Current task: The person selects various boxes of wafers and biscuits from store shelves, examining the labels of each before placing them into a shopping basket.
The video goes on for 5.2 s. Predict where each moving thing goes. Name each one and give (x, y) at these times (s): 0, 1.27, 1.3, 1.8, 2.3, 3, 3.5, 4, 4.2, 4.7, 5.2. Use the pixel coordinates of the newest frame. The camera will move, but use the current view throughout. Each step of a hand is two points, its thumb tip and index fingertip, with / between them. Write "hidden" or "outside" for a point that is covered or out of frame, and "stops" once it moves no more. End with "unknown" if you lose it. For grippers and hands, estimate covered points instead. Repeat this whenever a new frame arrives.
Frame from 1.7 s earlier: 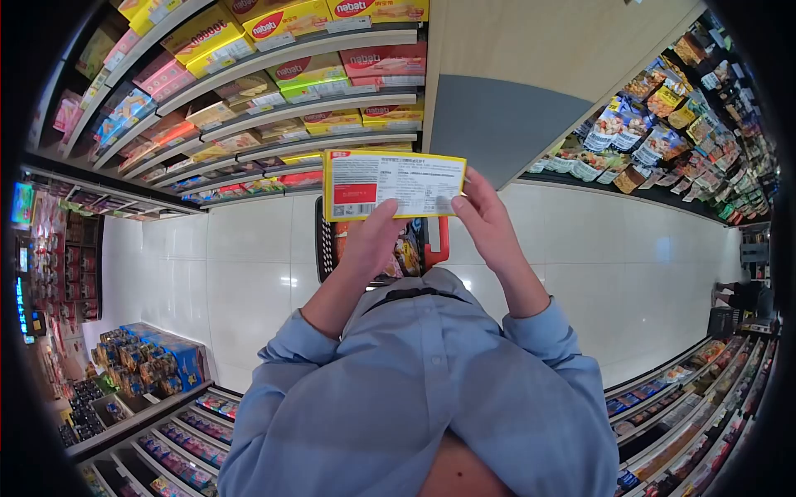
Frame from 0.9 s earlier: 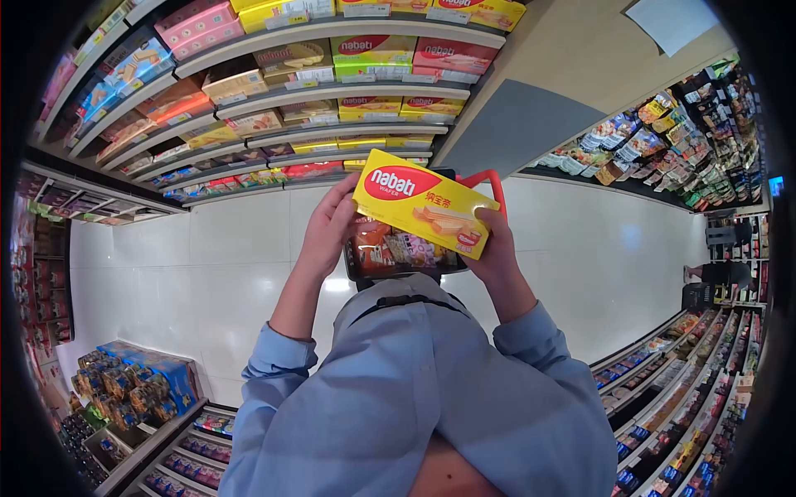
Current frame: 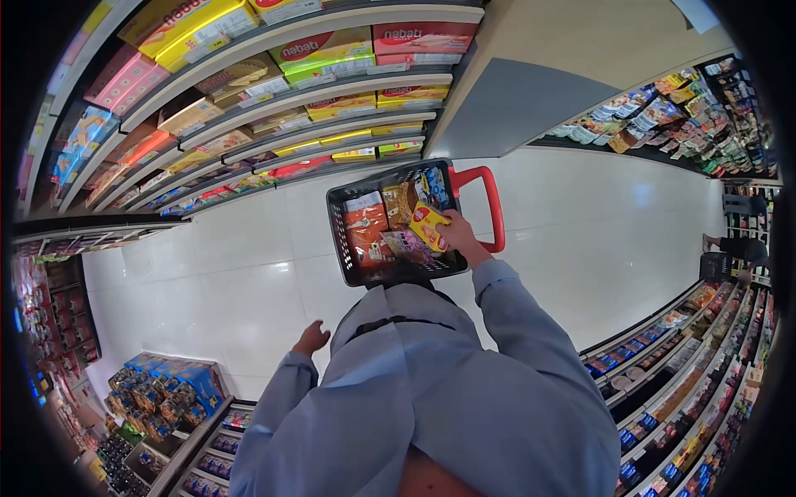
yellow Nabati wafer box: (430, 227) (409, 212) stops
yellow Nabati wafer box: hidden outside outside outside (306, 21) (328, 141) (313, 155) (309, 162) (310, 164) (333, 175) (381, 155)
left hand: (328, 331)/(320, 319) (361, 253)/(358, 243) (360, 253)/(358, 243) (291, 316)/(286, 311) (297, 230)/(293, 211) (235, 159)/(277, 137) (268, 198)/(292, 156) (276, 211)/(295, 167) (269, 209)/(293, 163) (349, 202)/(327, 153) (285, 169)/(262, 125)
right hand: (437, 227)/(443, 213) (422, 69)/(421, 54) (416, 55)/(416, 38) outside outside (436, 127)/(418, 102) (419, 141)/(407, 121) (408, 186)/(402, 116) (412, 197)/(401, 117) (374, 196)/(389, 127) (478, 146)/(455, 115)

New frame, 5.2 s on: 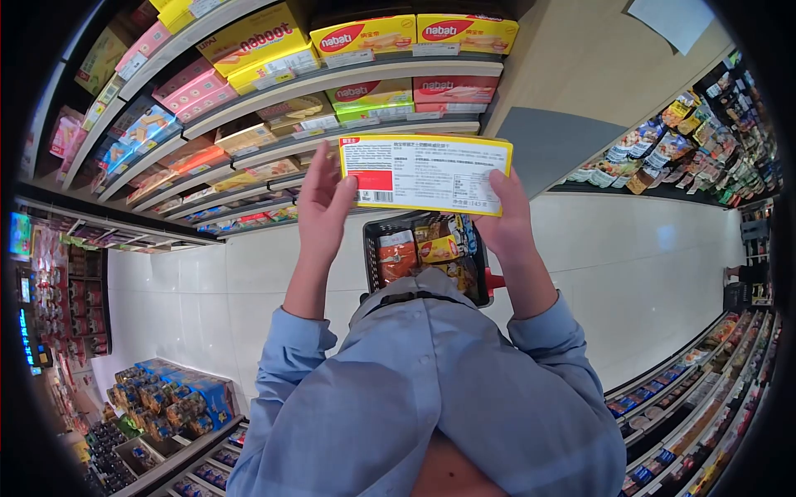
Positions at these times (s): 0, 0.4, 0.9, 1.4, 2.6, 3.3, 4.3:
yellow Nabati wafer box: (425, 175) (426, 180) (422, 190) (414, 228) (439, 238) (415, 234) (415, 234)
purple snack bag: hidden hidden hidden (433, 280) (433, 280) (432, 276) (325, 278)
left hand: (353, 179)/(335, 146) (343, 183)/(355, 160) (358, 194)/(368, 180) (355, 227)/(356, 203) (406, 322)/(421, 312) (420, 332)/(429, 320) (398, 352)/(404, 347)
right hand: (495, 171)/(479, 150) (505, 168)/(472, 155) (483, 171)/(457, 172) (471, 195)/(440, 205) (447, 221)/(458, 211) (425, 264)/(424, 262) (501, 247)/(520, 235)

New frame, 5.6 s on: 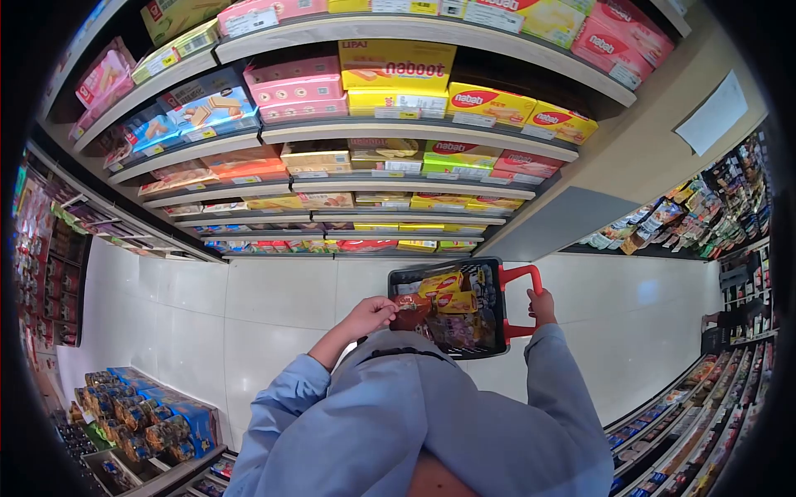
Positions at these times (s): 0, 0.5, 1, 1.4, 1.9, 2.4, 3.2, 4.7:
yellow Lipai Naboot wafer box: (396, 65) (396, 65) (396, 65) (396, 65) (394, 68) (397, 82) (420, 279) (466, 289)
black shopping basket with red handle: (448, 308) (416, 307) (383, 302) stops
left hand: (393, 308)/(398, 311) (305, 373)/(300, 369) (334, 342)/(335, 339) (306, 358)/(306, 357) (313, 375)/(315, 373) (316, 365)/(316, 362) (362, 284)/(370, 260) (470, 334)/(455, 299)
right hand: (528, 291)/(531, 293) (496, 298)/(499, 302) (462, 284)/(475, 280) (436, 76)/(451, 57) (426, 76)/(447, 54) (438, 99)/(443, 58) (482, 268)/(488, 238) (469, 335)/(488, 285)

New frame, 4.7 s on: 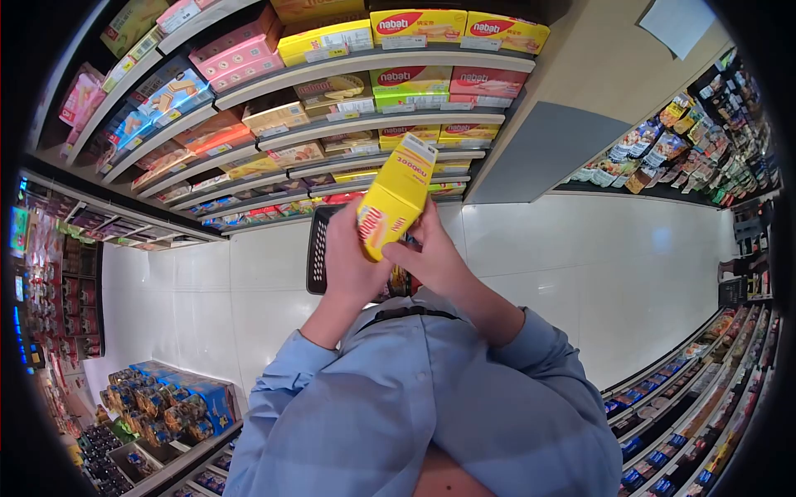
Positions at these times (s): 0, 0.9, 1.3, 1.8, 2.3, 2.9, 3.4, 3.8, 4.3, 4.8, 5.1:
yellow Nabati wafer box: hidden hidden hidden hidden hidden hidden hidden hidden (369, 231) (383, 248) (383, 248)
yellow Lipai Naboot wafer box: (397, 199) (289, 218) (261, 218) (262, 212) (268, 213) (300, 265) (358, 228) (370, 244) (292, 254) stops
left hand: (397, 244)/(365, 200) (194, 250)/(226, 227) (212, 283)/(223, 242) (238, 285)/(255, 263) (236, 282)/(254, 260) (253, 271)/(240, 254) (291, 297)/(283, 274) (272, 381)/(268, 377) (292, 377)/(290, 373) (302, 312)/(300, 306) (302, 310)/(301, 306)
right hand: (387, 241)/(412, 187) (324, 221)/(315, 208) (260, 213)/(275, 181) (221, 210)/(246, 176) (232, 212)/(251, 191) (299, 241)/(292, 244) (365, 222)/(377, 216) (366, 234)/(382, 228) (370, 235)/(384, 226) (439, 188)/(453, 179) (417, 218)/(425, 217)

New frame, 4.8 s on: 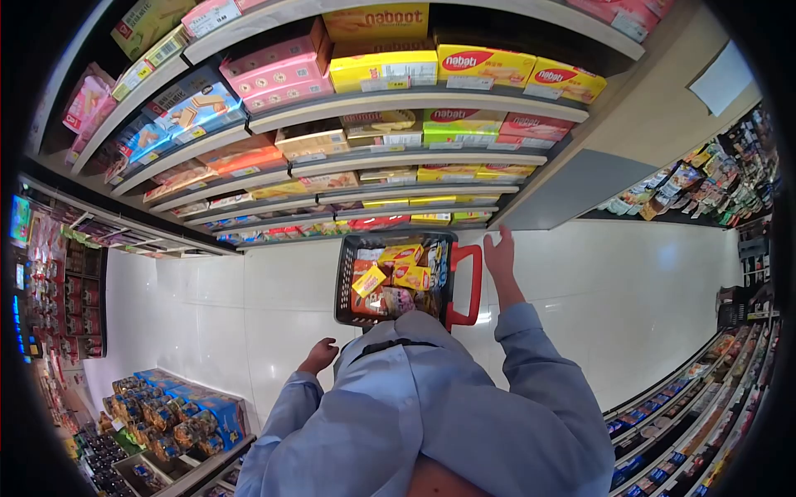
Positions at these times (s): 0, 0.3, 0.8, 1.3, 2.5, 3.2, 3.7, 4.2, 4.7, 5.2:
pink Garden biscuit box: (274, 58) (274, 58) (274, 58) (274, 58) (272, 58) (263, 57) (266, 77) (254, 67) (288, 209) (371, 272)
left hand: (337, 348)/(334, 341) (336, 346)/(333, 340) (320, 351)/(317, 343) (295, 347)/(294, 340) (287, 340)/(287, 334) (285, 339)/(286, 335) (289, 344)/(287, 335) (288, 346)/(287, 339) (216, 248)/(247, 231) (312, 271)/(324, 242)
right hand: (486, 234)/(499, 225) (461, 262)/(468, 259) (435, 254)/(443, 253) (315, 111)/(326, 77) (298, 38)/(321, 41) (294, 31)/(313, 18) (290, 39)/(297, 40) (296, 38)/(303, 41) (347, 229)/(355, 193) (430, 291)/(435, 244)

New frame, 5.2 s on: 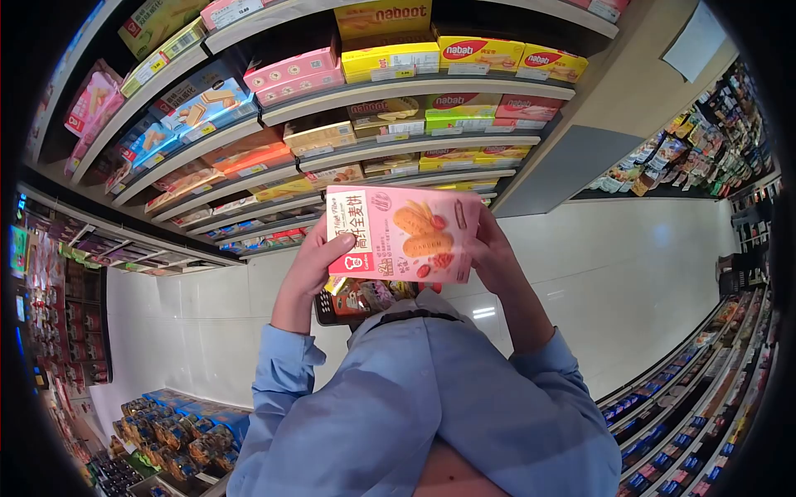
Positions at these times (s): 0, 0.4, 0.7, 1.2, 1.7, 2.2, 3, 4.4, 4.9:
pink Garden biscuit box: (403, 234) (413, 192) (405, 205) (394, 190) (407, 192) (380, 225) (384, 252) (336, 303) (367, 291)
left hand: (349, 233)/(356, 209) (406, 229)/(388, 193) (387, 234)/(378, 198) (411, 242)/(377, 191) (368, 245)/(336, 196) (356, 252)/(372, 229) (349, 286)/(355, 263) (308, 330)/(306, 321) (334, 388)/(333, 387)
right hand: (462, 243)/(460, 202) (449, 242)/(441, 216) (447, 251)/(436, 213) (407, 252)/(420, 190) (437, 215)/(426, 182) (462, 194)/(422, 190) (432, 231)/(419, 218) (350, 298)/(363, 278) (366, 290)/(382, 277)

